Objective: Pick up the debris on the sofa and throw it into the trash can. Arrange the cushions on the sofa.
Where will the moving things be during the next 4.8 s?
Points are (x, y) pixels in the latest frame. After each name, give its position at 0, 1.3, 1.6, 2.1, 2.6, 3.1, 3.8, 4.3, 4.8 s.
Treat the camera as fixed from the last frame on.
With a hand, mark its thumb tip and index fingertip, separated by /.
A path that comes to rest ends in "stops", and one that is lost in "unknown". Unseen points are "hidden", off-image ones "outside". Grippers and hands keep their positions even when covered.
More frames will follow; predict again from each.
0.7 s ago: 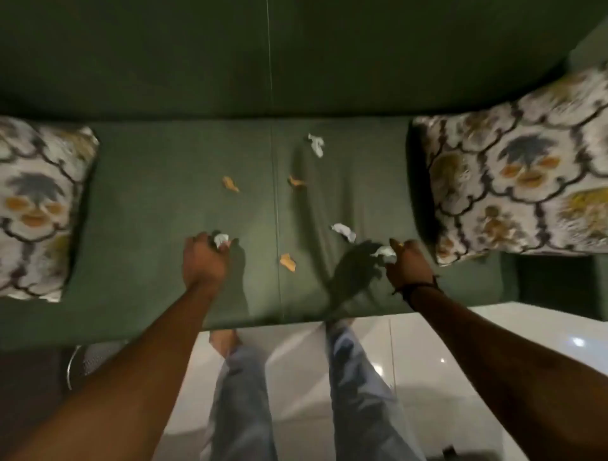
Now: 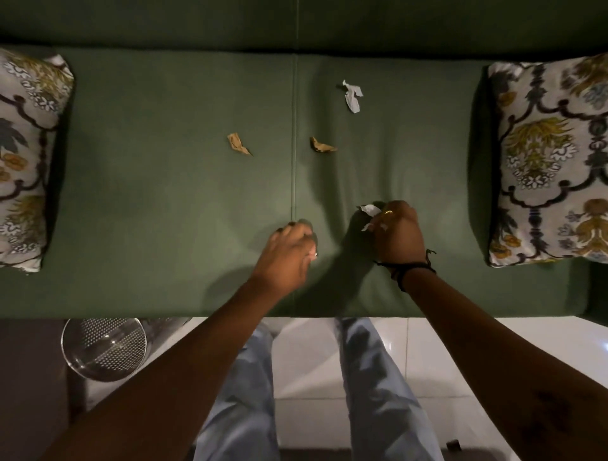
small crumpled white paper: (313, 255) (183, 301) hidden hidden hidden hidden hidden hidden hidden
twisted white paper: (352, 96) (352, 96) (352, 96) (352, 96) (347, 95) (141, 223) hidden hidden hidden
long orange scrap: (237, 144) (237, 144) (237, 144) (237, 144) (245, 141) (89, 284) hidden hidden hidden
floral cushion: (27, 157) (27, 157) (27, 157) (27, 157) (27, 157) (27, 157) (27, 157) (12, 87) (62, 5)
left hand: (306, 257)/(310, 256) (166, 301)/(171, 308) (66, 375)/(78, 372) (95, 299)/(103, 296) (248, 151)/(243, 154) (83, 303)/(90, 298) outside outside outside
right hand: (375, 223)/(376, 223) (214, 273)/(202, 280) (82, 360)/(86, 360) (102, 266)/(113, 267) (346, 103)/(356, 104) (158, 231)/(155, 236) outside outside (86, 52)/(149, 7)

